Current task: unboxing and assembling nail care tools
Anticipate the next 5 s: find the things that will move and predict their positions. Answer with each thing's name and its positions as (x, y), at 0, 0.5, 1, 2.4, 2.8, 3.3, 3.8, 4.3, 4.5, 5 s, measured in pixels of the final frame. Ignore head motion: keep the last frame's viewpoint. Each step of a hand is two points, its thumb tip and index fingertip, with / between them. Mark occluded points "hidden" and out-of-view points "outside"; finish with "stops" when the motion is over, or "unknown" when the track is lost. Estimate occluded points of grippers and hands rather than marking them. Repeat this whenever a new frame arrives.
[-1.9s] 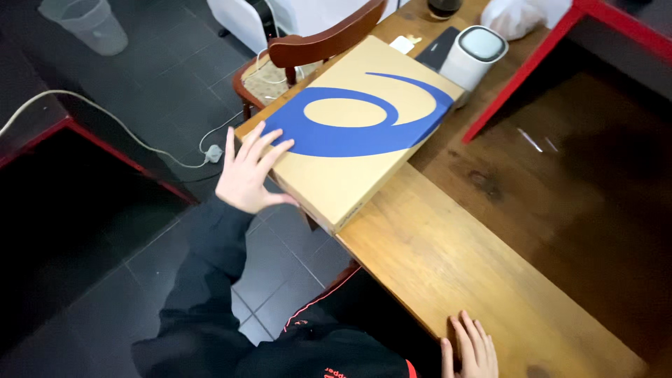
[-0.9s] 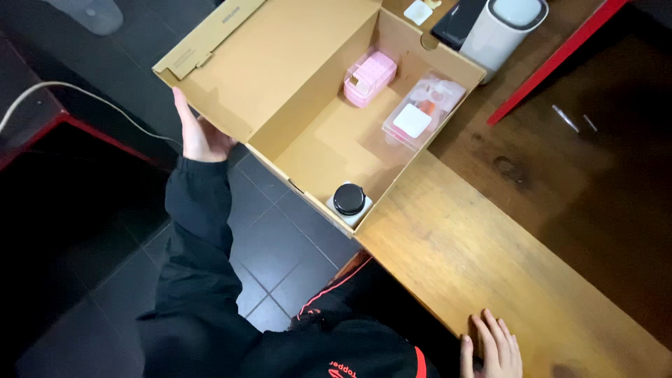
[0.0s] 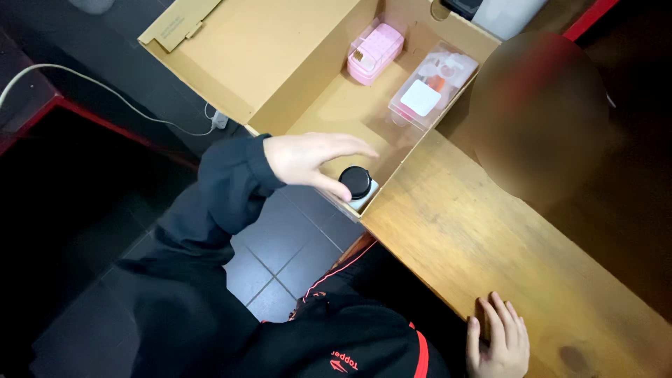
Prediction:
white bottle with black cap: (357, 188) (361, 164) (502, 231) (564, 156) stops
clear plastic box base: (429, 96) (429, 96) (429, 96) (429, 96) (429, 96) (415, 102) (404, 118) (385, 117) (375, 83) (594, 122)
clear lid tray with white pads: (433, 85) (433, 85) (433, 85) (433, 85) (433, 85) (420, 93) (409, 109) (390, 107) (379, 72) (622, 100)
orange nail brush: (436, 83) (436, 83) (436, 83) (436, 83) (436, 83) (436, 83) (412, 103) (399, 99) (402, 61) hidden
left hand: (349, 198)/(375, 153) (349, 182)/(372, 150) (494, 265)/(508, 204) (461, 253)/(458, 211) (461, 250)/(460, 210) (464, 249)/(459, 212) (463, 250)/(458, 215) (462, 248)/(460, 214) (458, 246)/(457, 216) (461, 251)/(464, 220)
right hand: (477, 316)/(483, 301) (478, 315)/(484, 300) (471, 272)/(526, 239) (573, 150)/outside (422, 84)/(446, 35) (404, 140)/(436, 74) (425, 79)/(396, 68) (412, 91)/(391, 76) (417, 74)/(395, 45) (642, 149)/outside

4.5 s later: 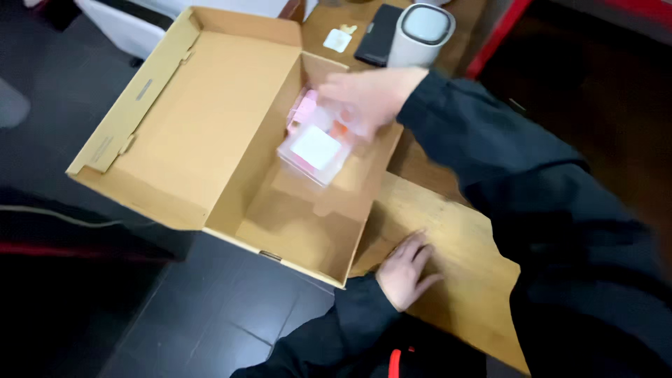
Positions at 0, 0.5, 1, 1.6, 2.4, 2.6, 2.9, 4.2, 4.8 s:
clear plastic box base: (321, 149) (530, 150) (584, 220) (566, 204) (572, 209) (578, 213) (575, 213) (584, 223) (584, 224)
clear lid tray with white pads: (322, 139) (549, 131) (605, 206) (586, 195) (595, 202) (604, 207) (599, 206) (622, 215) (622, 218)
orange nail brush: (340, 128) hidden hidden hidden outside stops
left hand: (444, 277)/(432, 247) (447, 278)/(440, 247) (440, 277)/(439, 247) (441, 275)/(440, 247) (441, 275)/(441, 248) (441, 275)/(441, 249) (461, 269)/(459, 240) (543, 226)/(521, 179) (543, 229)/(520, 181)
right hand: (357, 132)/(329, 112) (561, 164)/(564, 103) (595, 256)/(628, 207) (577, 235)/(588, 195) (566, 229)/(578, 177) (573, 236)/(583, 184) (569, 236)/(579, 188) (571, 239)/(582, 193) (570, 244)/(584, 194)

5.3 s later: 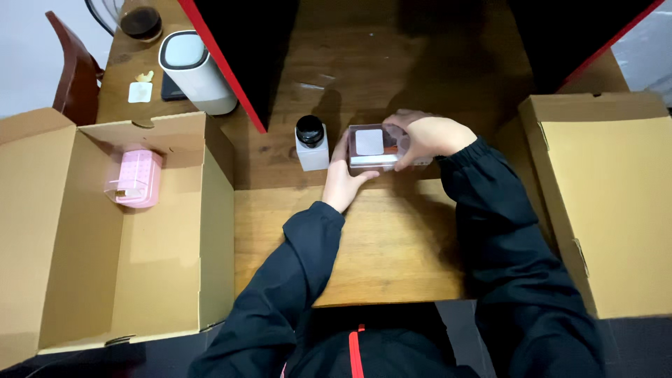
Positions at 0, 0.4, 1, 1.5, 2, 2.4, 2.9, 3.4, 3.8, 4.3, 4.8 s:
clear plastic box base: (386, 155) (386, 150) (389, 146) (375, 144) stops
clear lid tray with white pads: (383, 142) (443, 116) (497, 158) (493, 166) (472, 168) stops
orange nail brush: (391, 149) (391, 149) (391, 149) (391, 149) (389, 151) (388, 151) (388, 126) (335, 168) (295, 184) (287, 185) (284, 184)
pink long-handled brush: hidden (361, 145) (361, 145) (361, 145) (361, 145) (361, 145) (361, 145) (361, 145) (361, 145) (363, 141) (362, 127)
left hand: (382, 170)/(348, 128) (379, 172)/(343, 128) (378, 170)/(340, 125) (374, 169)/(339, 126) (372, 168)/(345, 124) (371, 168)/(349, 127) (376, 161)/(356, 124) (328, 181)/(326, 165) (291, 194)/(284, 181) (282, 198)/(276, 178) (289, 192)/(280, 166)
right hand: (393, 174)/(385, 127) (420, 156)/(454, 125) (457, 174)/(511, 159) (455, 172)/(500, 158) (393, 152)/(394, 145) (399, 162)/(399, 148) (388, 142)/(394, 126) (380, 165)/(381, 148) (387, 152)/(390, 150) (371, 155)/(375, 144) (379, 137)/(381, 132)

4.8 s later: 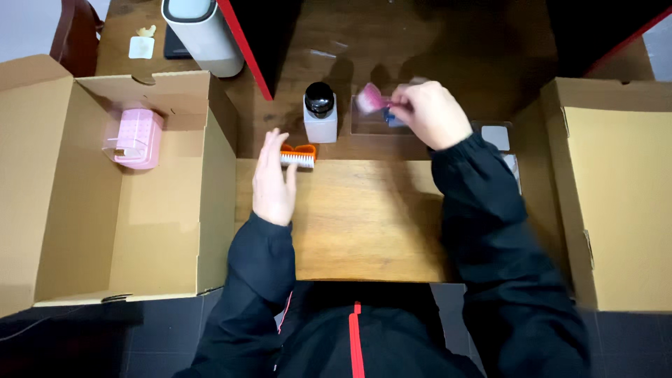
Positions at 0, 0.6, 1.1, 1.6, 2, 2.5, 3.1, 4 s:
pink long-handled brush: (378, 101) (375, 152) (372, 164) (382, 163) stops
small clear brush cap: (364, 104) (358, 160) (320, 165) (326, 165) (332, 169) (335, 171) stops
white square pad: hidden (410, 121) (410, 121) (408, 120) (413, 114) (495, 160) hidden hidden
small blue nail brush: (392, 117) (392, 117) (392, 117) (392, 117) (392, 117) (392, 117) (392, 117) (422, 106)
left hand: (296, 164)/(289, 136) (367, 167)/(349, 146) (334, 172)/(317, 157) (338, 175)/(322, 156) (340, 178)/(323, 158) (344, 181)/(328, 159) (343, 183)/(326, 161) (343, 184)/(330, 164)
right hand: (394, 113)/(396, 108) (394, 155)/(391, 154) (386, 161)/(391, 162) (404, 122)/(410, 117) (421, 113)/(427, 111) (513, 156)/(516, 151) (427, 114)/(429, 108) (435, 109)/(429, 105)

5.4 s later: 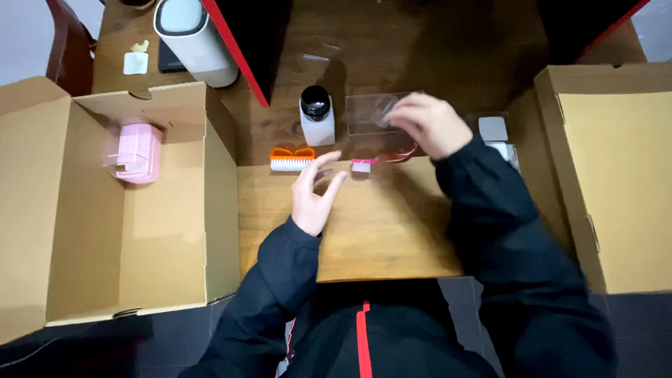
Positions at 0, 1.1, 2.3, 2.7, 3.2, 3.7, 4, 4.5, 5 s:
pink drill bit holder case: (138, 153) (138, 153) (138, 153) (138, 153) (132, 158) (143, 162) (157, 166) (100, 156) (255, 196)
small brass wire brush: (122, 168) (122, 168) hidden hidden (120, 166) (133, 168) (147, 171) (85, 162) (246, 201)
left hand: (346, 175)/(338, 153) (339, 176)/(341, 167) (277, 237)/(268, 218) (216, 269)/(188, 245) (215, 266)/(217, 253) (192, 268)/(209, 261) (188, 269)/(208, 260) (197, 272)/(215, 258) (266, 255)/(232, 243)
right hand: (390, 121)/(389, 124) (387, 121)/(386, 117) (354, 163)/(356, 162) (181, 161)/(162, 143) (166, 149)/(123, 138) (147, 142)/(121, 145) (170, 159)/(135, 151) (91, 138)/(87, 136) (258, 169)/(237, 176)

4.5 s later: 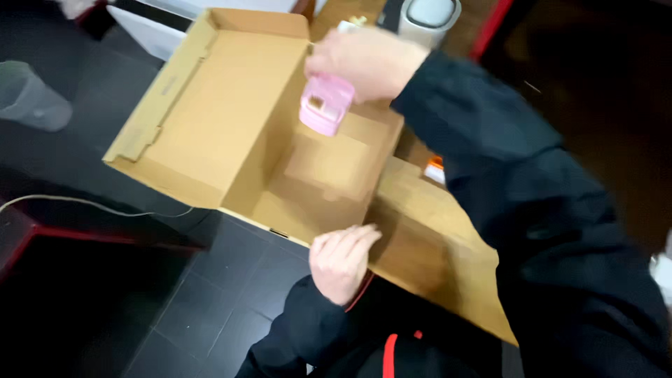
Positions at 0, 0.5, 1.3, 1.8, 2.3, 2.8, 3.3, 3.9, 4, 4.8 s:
pink drill bit holder case: (328, 102) (434, 197) (423, 220) (429, 209) stops
small brass wire brush: (316, 102) (426, 198) (416, 227) (419, 231) (419, 231) (418, 234) (432, 261) (502, 207) stops
left hand: (362, 238)/(380, 234) (427, 257)/(412, 231) (432, 242)/(398, 202) (430, 248)/(398, 204) (429, 246)/(404, 205) (427, 247)/(408, 208) (432, 245)/(405, 206) (431, 242)/(403, 204) (432, 241)/(405, 204) (427, 242)/(410, 205)
right hand: (331, 84)/(329, 82) (448, 174)/(429, 171) (418, 197)/(414, 198) (424, 244)/(427, 239) (429, 240)/(424, 229) (422, 238)/(424, 232) (445, 268)/(444, 249) (502, 219)/(506, 205) (504, 211)/(508, 202) (509, 218)/(517, 198)

